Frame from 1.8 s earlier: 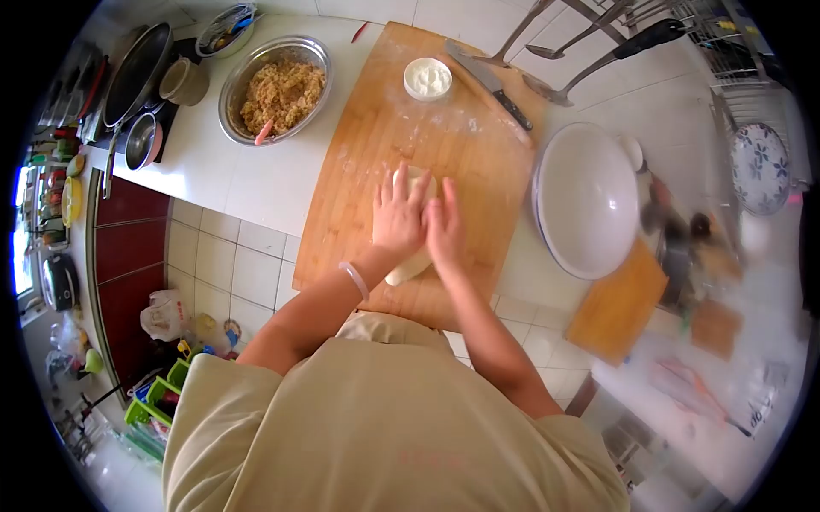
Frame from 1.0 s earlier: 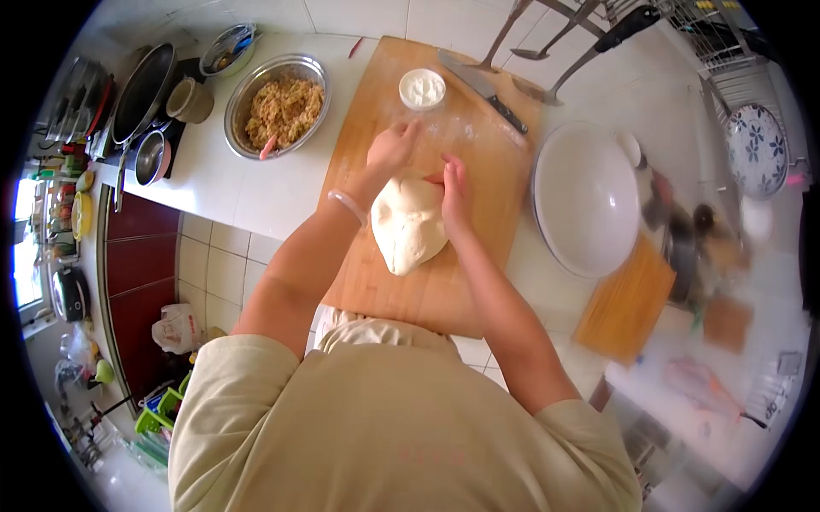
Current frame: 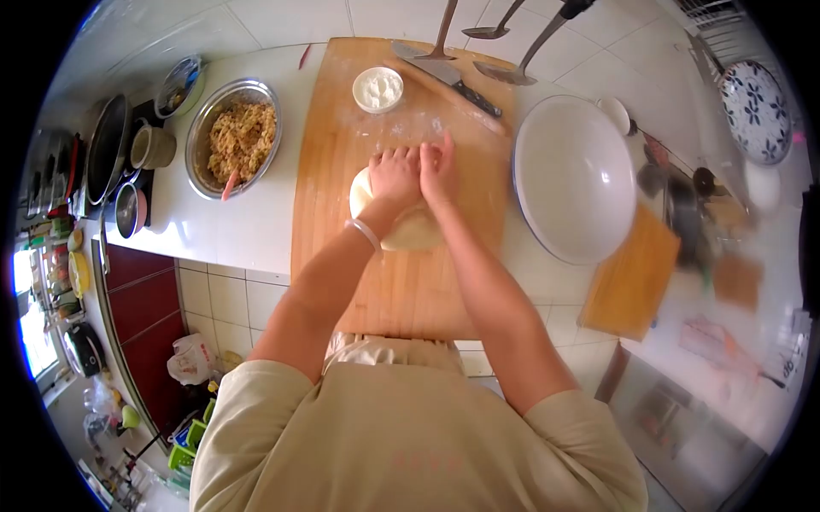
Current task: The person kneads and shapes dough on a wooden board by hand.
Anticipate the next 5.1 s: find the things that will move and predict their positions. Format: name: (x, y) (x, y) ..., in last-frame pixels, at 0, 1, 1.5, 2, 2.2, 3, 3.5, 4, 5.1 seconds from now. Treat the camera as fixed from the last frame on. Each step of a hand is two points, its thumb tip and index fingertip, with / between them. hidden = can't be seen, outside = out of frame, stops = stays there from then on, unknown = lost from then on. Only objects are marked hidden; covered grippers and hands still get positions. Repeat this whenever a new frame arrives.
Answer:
large lump of pale dough: (401, 205) (403, 197) (385, 239) (390, 231) (391, 206) (381, 277) (380, 225) (371, 190) (379, 216)
left hand: (424, 164)/(417, 153) (433, 184)/(426, 171) (404, 202)/(393, 196) (390, 252)/(383, 225) (397, 211)/(387, 190) (370, 292)/(367, 265) (376, 207)/(374, 184) (290, 171)/(309, 163) (398, 165)/(385, 150)
right hand: (426, 145)/(443, 130) (423, 188)/(421, 162) (414, 206)/(424, 184) (399, 254)/(394, 228) (405, 213)/(399, 189) (383, 293)/(387, 267) (392, 210)/(398, 187) (384, 211)/(374, 175) (382, 163)/(395, 154)

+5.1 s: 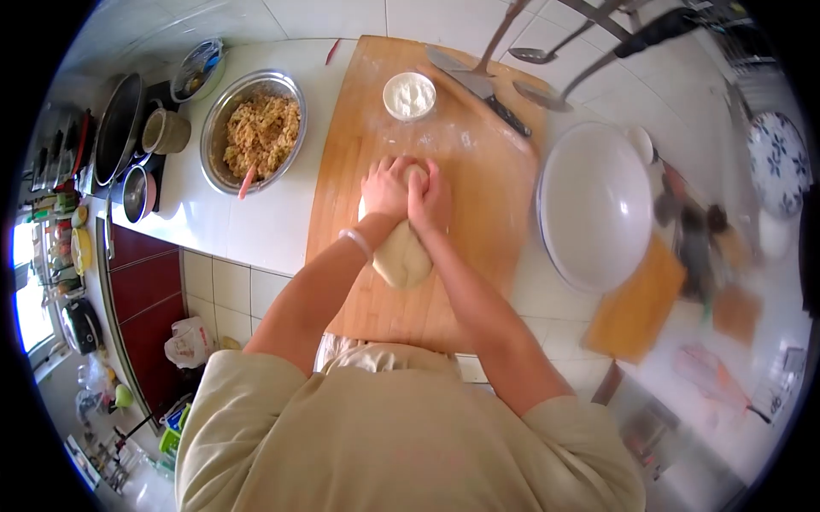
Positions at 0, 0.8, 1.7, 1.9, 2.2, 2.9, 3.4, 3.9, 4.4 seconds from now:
large lump of pale dough: (401, 228) (411, 254) (405, 273) (410, 260) (409, 222) (406, 243) (404, 252) (417, 215) (415, 210)
left hand: (425, 178)/(412, 161) (431, 274)/(430, 252) (423, 271)/(417, 250) (419, 284)/(416, 258) (434, 217)/(428, 195) (413, 104)/(417, 95) (423, 222)/(436, 224) (422, 212)/(424, 185) (430, 152)/(422, 165)
right hand: (409, 175)/(422, 166) (431, 269)/(428, 239) (416, 267)/(420, 242) (412, 288)/(413, 255) (435, 215)/(432, 188) (400, 266)/(407, 238) (395, 286)/(399, 258) (421, 215)/(429, 193) (436, 168)/(433, 171)

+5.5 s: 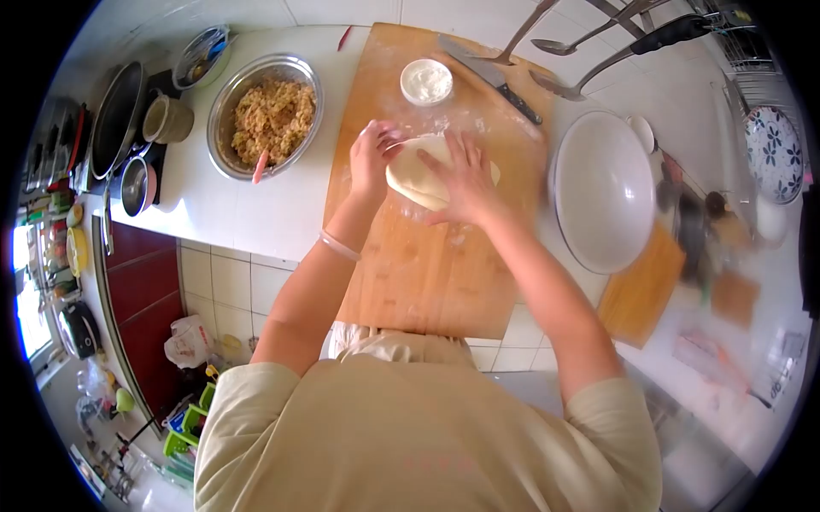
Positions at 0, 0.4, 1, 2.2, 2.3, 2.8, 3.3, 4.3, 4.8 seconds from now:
large lump of pale dough: (438, 172) (433, 231) (434, 217) (439, 198) (440, 195) (429, 242) (432, 200) (419, 235) (425, 188)
left hand: (375, 122)/(391, 122) (441, 200)/(429, 172) (451, 190)/(452, 168) (455, 193)/(450, 168) (458, 173)/(450, 155) (456, 217)/(448, 202) (461, 201)/(454, 182) (420, 244)/(414, 219) (448, 143)/(443, 139)
right hand: (431, 184)/(431, 146) (440, 219)/(453, 193) (449, 182)/(454, 163) (448, 201)/(447, 170) (451, 178)/(453, 149) (462, 215)/(464, 196) (455, 211)/(455, 180) (426, 254)/(425, 232) (451, 155)/(449, 146)

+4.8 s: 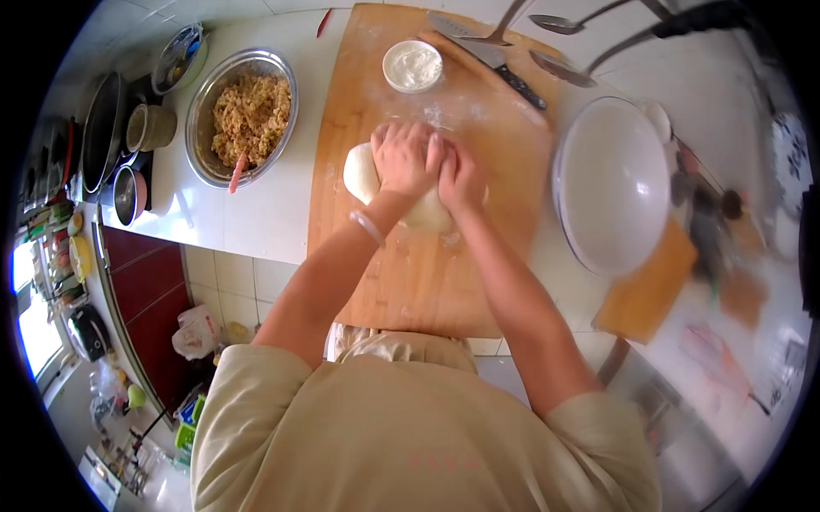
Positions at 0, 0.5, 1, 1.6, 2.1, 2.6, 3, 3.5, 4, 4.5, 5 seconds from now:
large lump of pale dough: (411, 187) (403, 176) (407, 253) (410, 204) (406, 263) (422, 198) (407, 232) (425, 216) (420, 200) (409, 243) (421, 180)
left hand: (435, 137)/(431, 132) (319, 190)/(324, 178) (435, 242)/(433, 209) (426, 159)/(418, 132) (429, 258)/(423, 234) (441, 169)/(433, 149) (426, 163)/(422, 163) (435, 239)/(430, 208) (454, 154)/(445, 142) (401, 262)/(399, 232) (425, 152)/(426, 132)
right hand: (441, 149)/(438, 138) (410, 204)/(400, 158) (420, 235)/(436, 202) (426, 132)/(441, 122) (420, 249)/(420, 225) (435, 172)/(436, 143) (459, 180)/(456, 163) (439, 239)/(431, 207) (456, 149)/(450, 156) (410, 269)/(412, 240) (441, 157)/(437, 142)

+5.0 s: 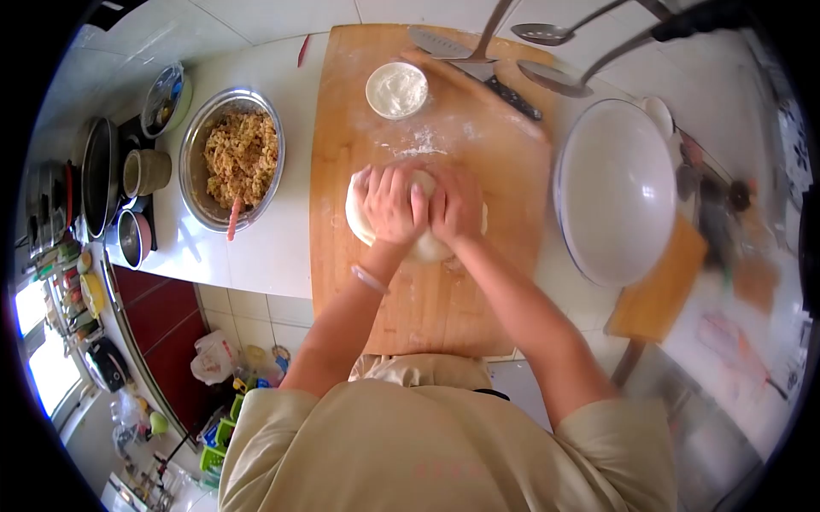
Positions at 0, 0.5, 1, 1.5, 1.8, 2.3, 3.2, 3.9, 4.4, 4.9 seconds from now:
large lump of pale dough: (415, 214) (403, 283) (403, 258) (400, 221) (404, 223) (412, 264) (404, 291) (409, 245) (403, 263) (415, 226)
left hand: (416, 185)/(416, 163) (385, 255)/(382, 233) (388, 248)/(382, 220) (319, 152)/(331, 139) (341, 212)/(328, 192) (434, 241)/(430, 213) (402, 314)/(389, 285) (380, 189)/(369, 165) (404, 292)/(394, 259) (402, 184)/(388, 155)
right hand: (435, 187)/(429, 171) (414, 265)/(416, 249) (409, 249)/(409, 220) (380, 224)/(382, 190) (392, 226)/(398, 173) (428, 239)/(442, 206) (409, 315)/(409, 287) (421, 200)/(422, 181) (408, 294)/(402, 266) (433, 188)/(435, 171)

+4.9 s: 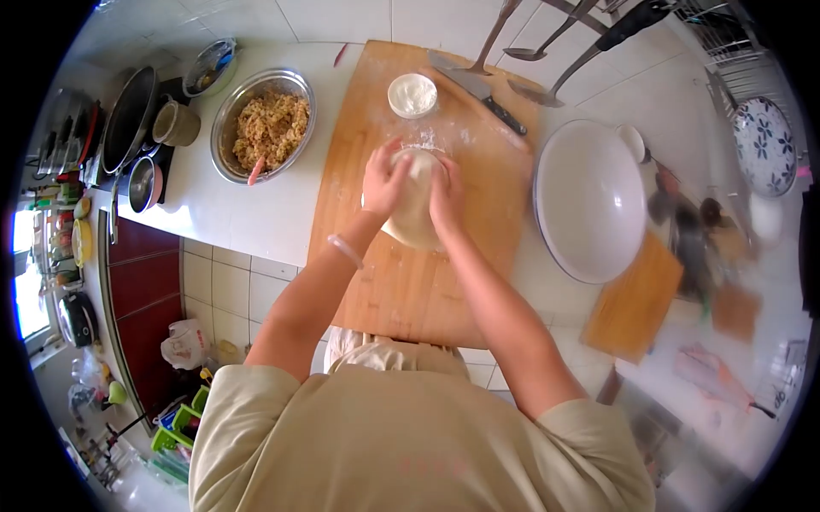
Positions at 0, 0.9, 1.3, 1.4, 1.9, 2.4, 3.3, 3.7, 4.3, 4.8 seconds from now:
large lump of pale dough: (413, 198) (425, 196) (415, 231) (415, 241) (424, 215) (416, 240) (416, 226) (417, 246) (419, 219) (412, 249)
left hand: (408, 158)/(400, 138) (426, 175)/(414, 156) (416, 197)/(410, 182) (416, 237)/(411, 216) (421, 192)/(416, 178) (417, 239)/(412, 211) (409, 174)/(408, 161) (413, 263)/(411, 233) (404, 153)/(411, 139) (404, 267)/(406, 238)
right hand: (432, 168)/(434, 157) (433, 176)/(440, 160) (431, 209)/(435, 192) (424, 238)/(428, 218) (427, 198)/(433, 181) (424, 238)/(426, 218) (439, 204)/(442, 193) (420, 268)/(429, 243) (452, 202)/(456, 191) (413, 270)/(416, 243)

